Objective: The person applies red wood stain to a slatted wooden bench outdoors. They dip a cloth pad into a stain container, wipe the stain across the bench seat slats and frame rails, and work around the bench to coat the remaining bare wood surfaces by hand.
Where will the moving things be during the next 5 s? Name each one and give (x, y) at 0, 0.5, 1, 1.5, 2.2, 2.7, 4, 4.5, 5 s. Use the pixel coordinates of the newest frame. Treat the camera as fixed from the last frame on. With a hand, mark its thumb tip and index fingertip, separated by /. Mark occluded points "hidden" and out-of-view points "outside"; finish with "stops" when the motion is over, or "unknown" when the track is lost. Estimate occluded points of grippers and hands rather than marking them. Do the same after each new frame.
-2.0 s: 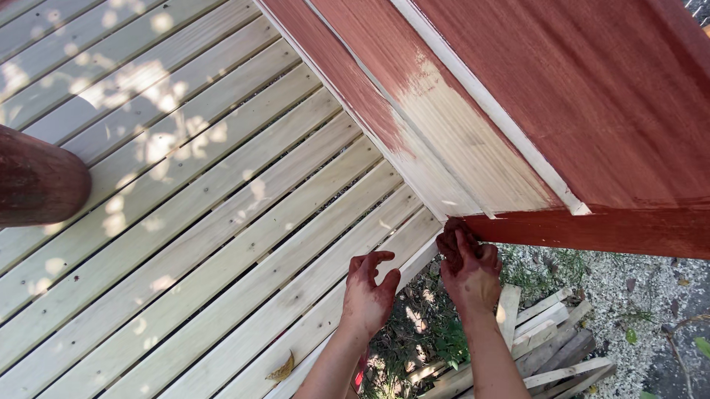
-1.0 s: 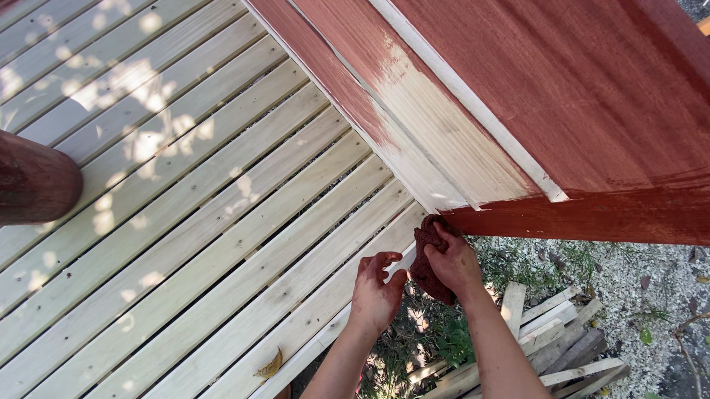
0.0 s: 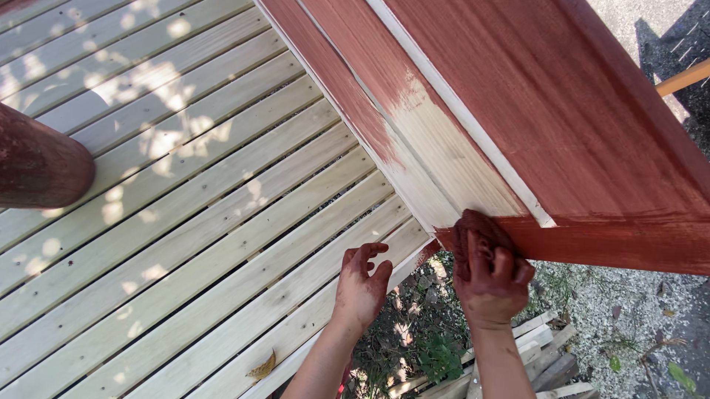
red-stained cloth rag: (479, 235) (619, 274) (441, 251) outside (584, 224) (515, 208) outside (496, 192) (492, 170)
left hand: (388, 264)/(382, 247) (399, 256)/(393, 238) (377, 266)/(372, 249) (433, 244)/(421, 229) (381, 232)/(376, 216) (396, 221)/(390, 204) (339, 197)/(336, 179) (331, 194)/(328, 176) (371, 218)/(367, 200)
right hand: (463, 250)/(471, 230) (573, 289)/(607, 263) (432, 280)/(437, 247) (641, 311)/(678, 292) (551, 264)/(551, 237) (488, 235)/(477, 219) (332, 8)/(310, 1) (490, 204)/(450, 207) (488, 199)/(467, 188)

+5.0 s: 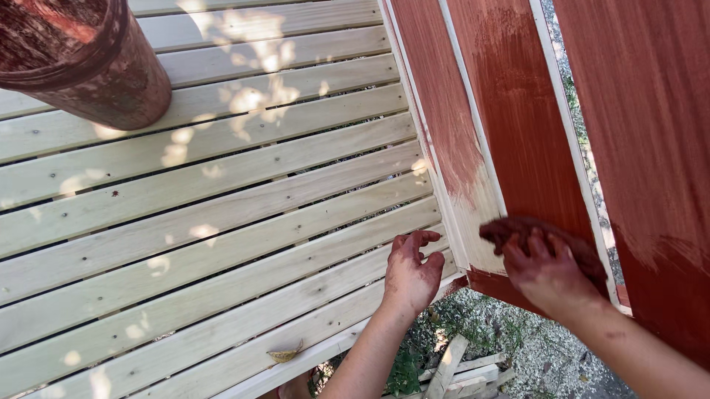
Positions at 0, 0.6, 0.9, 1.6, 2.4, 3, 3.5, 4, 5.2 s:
red-stained cloth rag: (541, 244) (478, 207) (452, 126) (447, 123) (451, 129) (491, 267) (483, 215) (467, 213) (491, 255)
left hand: (437, 256)/(433, 236) (444, 262)/(435, 235) (398, 242)/(392, 224) (380, 224)/(378, 209) (383, 223)/(381, 208) (384, 221)/(382, 207) (388, 231)/(387, 218) (369, 201)/(366, 185) (370, 193)/(367, 177)
right hand: (529, 268)/(512, 251) (459, 237)/(446, 216) (428, 147)/(423, 126) (436, 147)/(430, 132) (442, 154)/(440, 149) (483, 274)/(472, 265) (474, 233)/(471, 221) (454, 252)/(453, 228) (477, 277)/(471, 257)

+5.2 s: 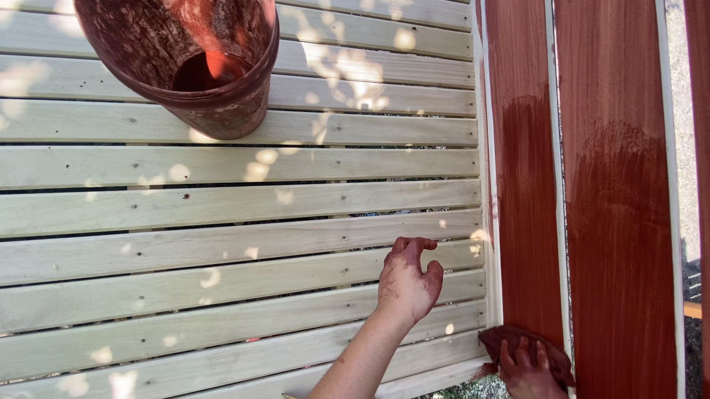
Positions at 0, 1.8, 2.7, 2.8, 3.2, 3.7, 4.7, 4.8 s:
red-stained cloth rag: (526, 348) (604, 263) outside outside outside (464, 270) (457, 289) (453, 271)
left hand: (434, 266)/(432, 246) (470, 265)/(457, 221) (484, 267)/(471, 217) (485, 272)/(472, 223) (457, 312)/(450, 273) (395, 292)/(401, 259) (391, 282)/(398, 250) (390, 282)/(397, 250)
right hand: (505, 368)/(503, 343) (568, 281)/(548, 262) outside/(695, 349) outside outside (457, 296)/(466, 268) (440, 320)/(469, 285) (437, 295)/(468, 265)

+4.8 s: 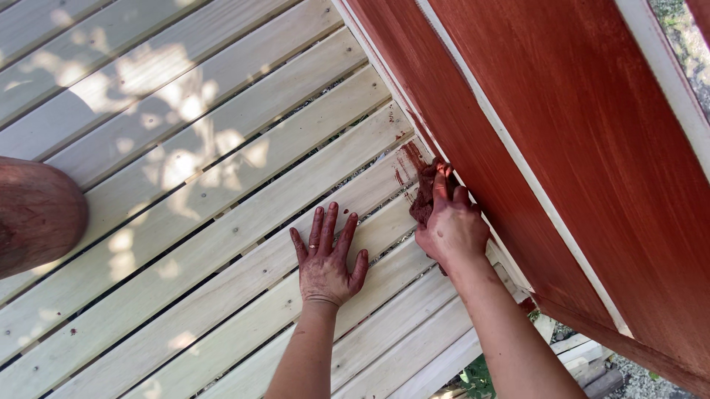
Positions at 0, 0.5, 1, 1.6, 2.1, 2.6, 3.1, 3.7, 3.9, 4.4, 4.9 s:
red-stained cloth rag: (430, 197) (480, 281) (428, 290) (470, 243) (404, 282) (365, 305) (321, 353) (458, 263) (390, 325) (458, 383) (515, 299)
left hand: (363, 251)/(352, 213) (362, 255)/(353, 219) (357, 256)/(348, 219) (360, 250)/(353, 214) outside outside (273, 358)/(271, 330) (324, 339)/(333, 304) (322, 341)/(332, 307) (371, 336)/(385, 304) (371, 347)/(385, 312)
right hand: (425, 234)/(446, 181) (470, 308)/(494, 286) (402, 321)/(440, 287) (451, 258)/(476, 242) (394, 296)/(413, 279) (356, 336)/(368, 306) (345, 382)/(327, 354) (438, 296)/(465, 267) (367, 354)/(400, 327) (416, 376)/(467, 375) (475, 303)/(502, 303)

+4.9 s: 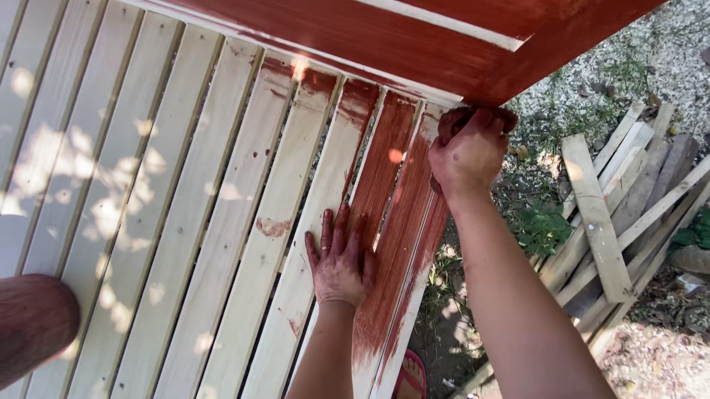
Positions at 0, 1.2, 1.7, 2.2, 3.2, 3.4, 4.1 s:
red-stained cloth rag: (472, 124) (415, 160) (417, 159) (410, 159) (399, 222) (397, 237) (398, 187)
right hand: (439, 156)/(466, 138) (407, 194)/(423, 156) (407, 187)/(419, 181) (389, 161)/(426, 164) (374, 237)/(417, 210) (404, 201)/(427, 180) (421, 124)/(440, 110)

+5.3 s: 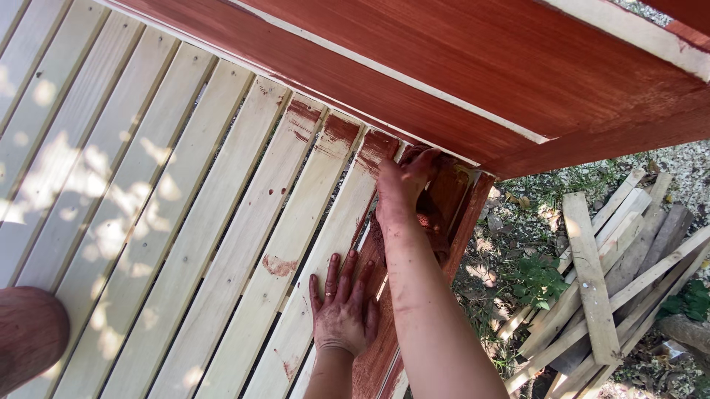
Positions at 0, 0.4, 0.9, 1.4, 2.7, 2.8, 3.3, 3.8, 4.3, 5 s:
red-stained cloth rag: (416, 205) (406, 194) (383, 229) (366, 152) (362, 150) (353, 156) outside (369, 158) (300, 276) (301, 246)
left hand: (371, 302)/(366, 261) (371, 301)/(366, 260) (370, 301)/(352, 269) (363, 282)/(343, 250) (221, 364)/(191, 350) (226, 360)/(193, 347) (142, 398)/(135, 379) (236, 339)/(207, 329) (259, 301)/(230, 283) (264, 308)/(238, 287)
right hand: (389, 167)/(437, 154) (378, 207)/(421, 157) (368, 258)/(374, 218) (347, 179)/(359, 127) (346, 158)/(355, 123) (338, 171)/(346, 134) outside (375, 181)/(377, 144) (332, 302)/(314, 264) (326, 270)/(306, 242)

